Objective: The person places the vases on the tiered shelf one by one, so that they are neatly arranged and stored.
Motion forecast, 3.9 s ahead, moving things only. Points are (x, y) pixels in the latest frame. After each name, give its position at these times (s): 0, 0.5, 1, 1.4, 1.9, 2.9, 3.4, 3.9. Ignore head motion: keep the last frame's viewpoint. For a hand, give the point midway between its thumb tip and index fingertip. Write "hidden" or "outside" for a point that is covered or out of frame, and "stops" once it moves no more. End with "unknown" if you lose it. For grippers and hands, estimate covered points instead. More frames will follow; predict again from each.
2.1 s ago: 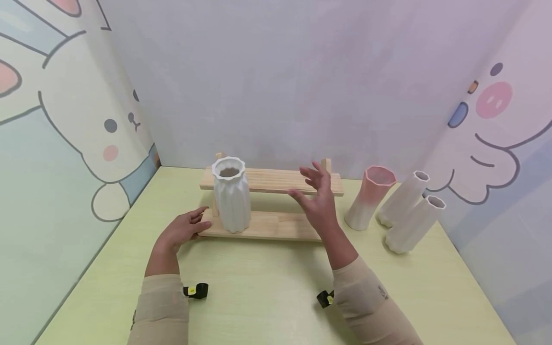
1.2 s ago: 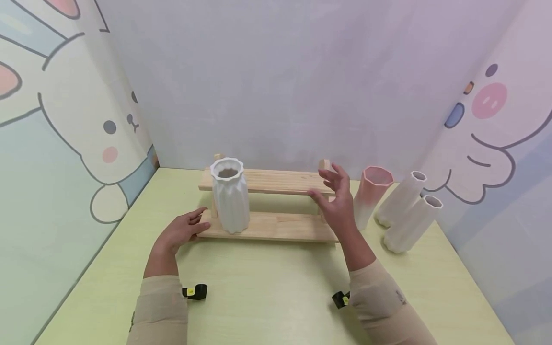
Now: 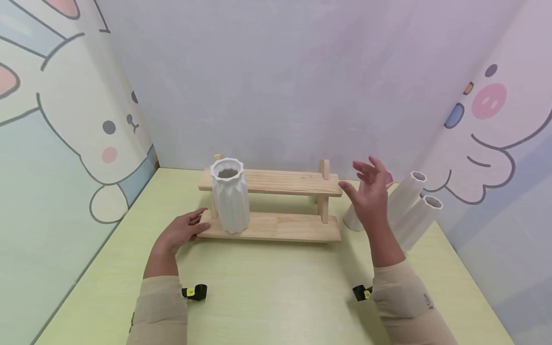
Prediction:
pink and white gradient vase: (359, 205) (359, 205) (359, 205) (367, 197) (368, 197) stops
right hand: (357, 170) (379, 162) (385, 166) (386, 172) (381, 177) (380, 176) (385, 174) (385, 174)

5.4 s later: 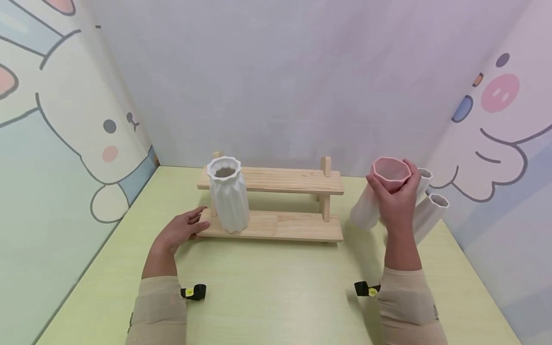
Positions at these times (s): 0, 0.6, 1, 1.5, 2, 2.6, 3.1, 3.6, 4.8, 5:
pink and white gradient vase: (375, 195) (373, 194) (370, 195) (365, 196) (355, 197) (347, 200) (344, 200) (339, 201) (331, 201) (331, 201)
right hand: (393, 169) (389, 168) (385, 169) (379, 171) (365, 173) (355, 175) (353, 176) (348, 177) (339, 177) (338, 178)

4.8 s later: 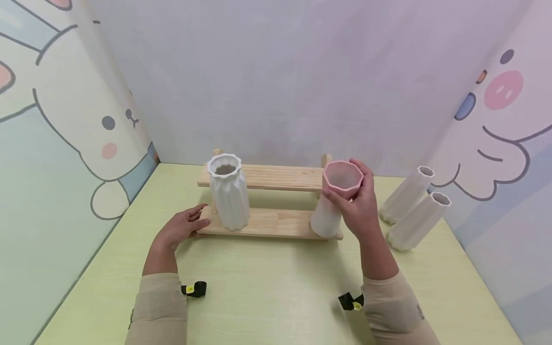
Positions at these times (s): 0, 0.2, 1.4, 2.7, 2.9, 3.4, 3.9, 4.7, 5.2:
pink and white gradient vase: (333, 199) (333, 199) (327, 199) (322, 200) (322, 200) (320, 200) (317, 199) stops
right hand: (341, 176) (340, 176) (334, 177) (328, 178) (326, 178) (325, 178) (321, 179) stops

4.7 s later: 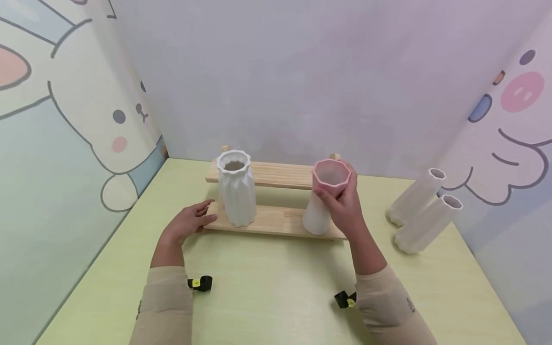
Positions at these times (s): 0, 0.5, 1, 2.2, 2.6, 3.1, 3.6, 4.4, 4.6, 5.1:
right hand: (329, 174) (330, 175) (330, 174) (330, 174) (345, 174) (358, 171) unknown

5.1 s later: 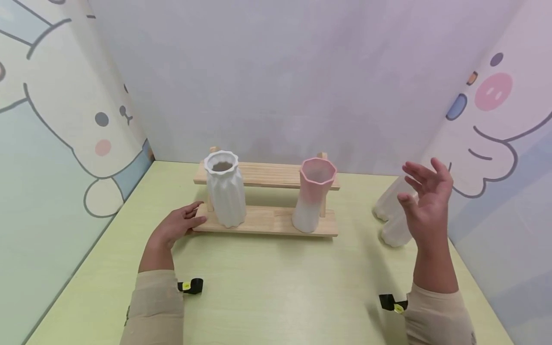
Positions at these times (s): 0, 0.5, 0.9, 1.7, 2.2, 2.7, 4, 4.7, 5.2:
slender white ribbed vase: (400, 227) (400, 227) (400, 227) (409, 217) (409, 218) (409, 218) (406, 215) (398, 215) (394, 216)
right hand: (423, 178) (440, 182) (443, 185) (427, 192) (421, 197) (421, 197) (419, 194) (410, 193) (405, 193)

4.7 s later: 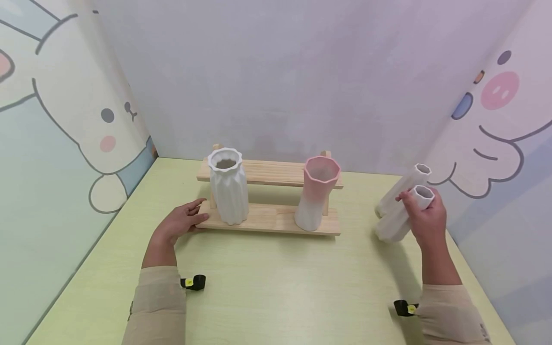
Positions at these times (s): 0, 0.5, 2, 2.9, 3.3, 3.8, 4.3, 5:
slender white ribbed vase: (402, 215) (398, 215) (389, 215) (383, 217) (379, 219) (375, 221) (370, 222) (359, 226)
right hand: (414, 193) (409, 193) (396, 193) (389, 196) (385, 198) (380, 201) (374, 203) (361, 208)

